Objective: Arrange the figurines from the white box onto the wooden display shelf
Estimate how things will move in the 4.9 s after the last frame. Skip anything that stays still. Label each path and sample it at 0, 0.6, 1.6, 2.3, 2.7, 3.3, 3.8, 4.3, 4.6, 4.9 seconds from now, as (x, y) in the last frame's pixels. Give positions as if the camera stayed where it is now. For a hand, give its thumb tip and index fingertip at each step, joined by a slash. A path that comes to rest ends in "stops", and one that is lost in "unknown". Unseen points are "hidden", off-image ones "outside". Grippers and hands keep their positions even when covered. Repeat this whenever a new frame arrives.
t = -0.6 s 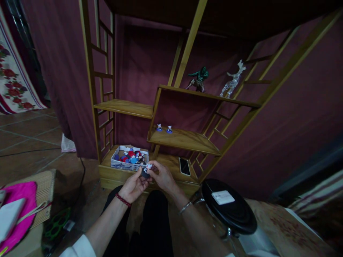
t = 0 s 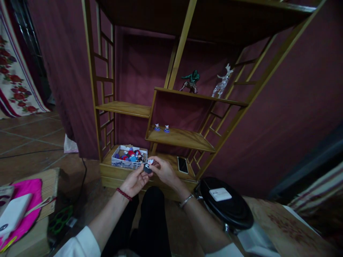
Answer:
white cat figurine on dark base: (148, 166) (144, 165) (140, 158) (139, 160) (142, 157) (142, 154) (140, 156) (139, 153) (140, 151) (142, 150)
left hand: (144, 164)/(149, 165) (140, 164)/(143, 165) (137, 159)/(138, 159) (136, 159)/(137, 160) (137, 158)/(139, 158) (136, 156)/(136, 154) (136, 157)/(136, 154) (135, 155)/(136, 153) (136, 154)/(138, 152) (138, 153)/(140, 151)
right hand: (150, 167)/(147, 161) (145, 165)/(142, 161) (141, 158)/(139, 155) (142, 160)/(139, 156) (144, 156)/(142, 153) (143, 154)/(142, 151) (142, 156)/(141, 153) (140, 153)/(140, 150) (141, 152)/(140, 149) (142, 151)/(141, 147)

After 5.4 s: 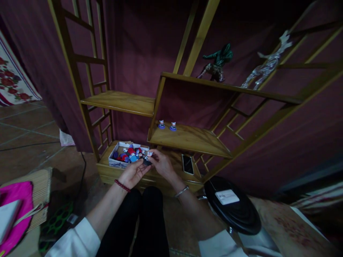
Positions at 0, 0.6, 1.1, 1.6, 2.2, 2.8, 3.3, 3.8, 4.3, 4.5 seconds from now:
white cat figurine on dark base: (148, 157) (148, 164) (149, 179) (148, 185) (149, 185) (149, 185) (149, 188) (151, 193) (157, 189) (159, 185)
left hand: (144, 160)/(145, 159) (142, 166)/(146, 166) (142, 177)/(150, 181) (141, 184)/(152, 189) (142, 185)/(151, 189) (142, 183)/(151, 185) (142, 186)/(151, 189) (144, 190)/(152, 192) (151, 191)/(155, 192) (153, 187)/(156, 185)
right hand: (149, 158)/(147, 152) (149, 166)/(146, 160) (150, 181)/(148, 173) (150, 188)/(148, 179) (150, 188)/(145, 176) (150, 188)/(146, 177) (150, 192)/(146, 180) (151, 198)/(147, 186) (156, 191)/(154, 180) (159, 188)/(157, 178)

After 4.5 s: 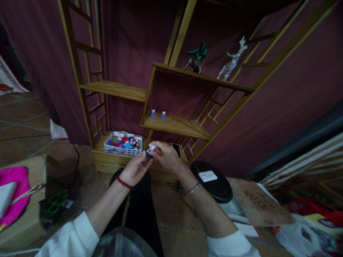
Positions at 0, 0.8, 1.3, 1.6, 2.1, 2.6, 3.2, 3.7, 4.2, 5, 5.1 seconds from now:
white cat figurine on dark base: (151, 151) (162, 138) (168, 130) (172, 124) (171, 122) (174, 120) (174, 119) (174, 118) stops
left hand: (146, 152)/(149, 151) (160, 138)/(162, 138) (167, 130)/(168, 129) (170, 124)/(171, 122) (173, 123)/(175, 119) (175, 121)/(176, 119) (168, 121)/(170, 119) (171, 122)/(170, 118) stops
right hand: (150, 153)/(149, 146) (164, 138)/(162, 132) (170, 130)/(168, 125) (175, 123)/(172, 119) (175, 121)/(173, 116) (175, 121)/(174, 118) (175, 118)/(174, 116) (175, 117)/(174, 116) (174, 117)/(174, 116) (179, 114)/(179, 110) (179, 113)/(177, 109)

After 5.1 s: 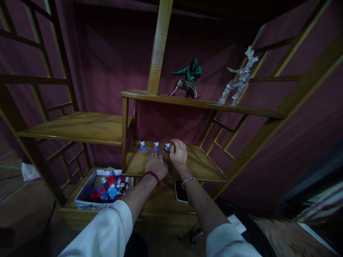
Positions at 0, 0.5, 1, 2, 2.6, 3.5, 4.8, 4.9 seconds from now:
small white cat figurine: (156, 146) (156, 146) (156, 146) (156, 146) (156, 146) (156, 149) (141, 153) (141, 153)
round purple figurine base: (157, 150) (157, 150) (155, 150) (155, 150) (155, 150) (155, 152) (141, 156) (140, 156)
left hand: (165, 162)/(160, 154) (162, 161)/(160, 151) (162, 162)/(159, 153) (161, 162)/(160, 152) (161, 162)/(157, 153) (158, 163)/(158, 158) (140, 172)/(144, 161) (139, 171)/(142, 161)
right hand: (173, 146)/(171, 140) (161, 146)/(158, 140) (158, 147)/(156, 140) (159, 149)/(156, 140) (158, 148)/(156, 140) (157, 149)/(156, 146) (143, 156)/(141, 152) (142, 155)/(140, 152)

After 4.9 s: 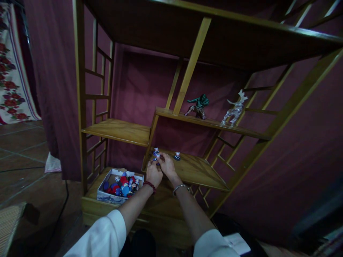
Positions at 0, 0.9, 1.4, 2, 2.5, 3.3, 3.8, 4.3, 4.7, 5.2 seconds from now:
small white cat figurine: (158, 156) (156, 161) (145, 168) (125, 178) (129, 182) stops
round purple figurine base: (156, 159) (155, 166) (142, 172) (118, 176) hidden hidden hidden hidden hidden hidden
left hand: (157, 169)/(159, 162) (155, 170)/(155, 164) (143, 175)/(143, 168) (125, 184)/(125, 180) (128, 188)/(129, 184) (130, 186)/(131, 183) (124, 185)/(124, 184) (125, 181)/(122, 182) (124, 181)/(119, 179) (122, 178)/(121, 179)
right hand: (159, 158)/(157, 155) (157, 163)/(157, 159) (145, 169)/(145, 165) (126, 181)/(124, 177) (130, 185)/(129, 181) (132, 185)/(133, 181) stops

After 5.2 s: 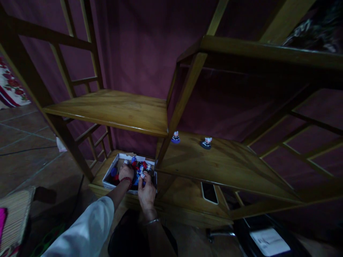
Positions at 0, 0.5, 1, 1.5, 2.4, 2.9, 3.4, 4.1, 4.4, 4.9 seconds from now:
small white cat figurine: (142, 176) (143, 178) (147, 179) (143, 183) (142, 196) (147, 213) (151, 222) (156, 221) (157, 218) (157, 226)
round dark figurine base: hidden (133, 168) (133, 175) (130, 186) (130, 202) (138, 224) (141, 233) (148, 234) (149, 232) (151, 233)
left hand: (131, 166)/(130, 166) (133, 167)/(132, 163) (136, 173)/(135, 171) (129, 181)/(129, 179) (126, 199)/(129, 198) (133, 225)/(137, 208) (135, 233)/(139, 215) (142, 233)/(147, 218) (143, 230)/(147, 220) (145, 229)/(149, 220)
right hand: (142, 178)/(143, 174) (142, 180)/(144, 175) (147, 181)/(148, 176) (143, 185)/(145, 179) (141, 201)/(142, 186) (147, 221)/(149, 200) (150, 231)/(152, 205) (157, 230)/(155, 210) (157, 227)/(155, 209) (159, 234)/(155, 216)

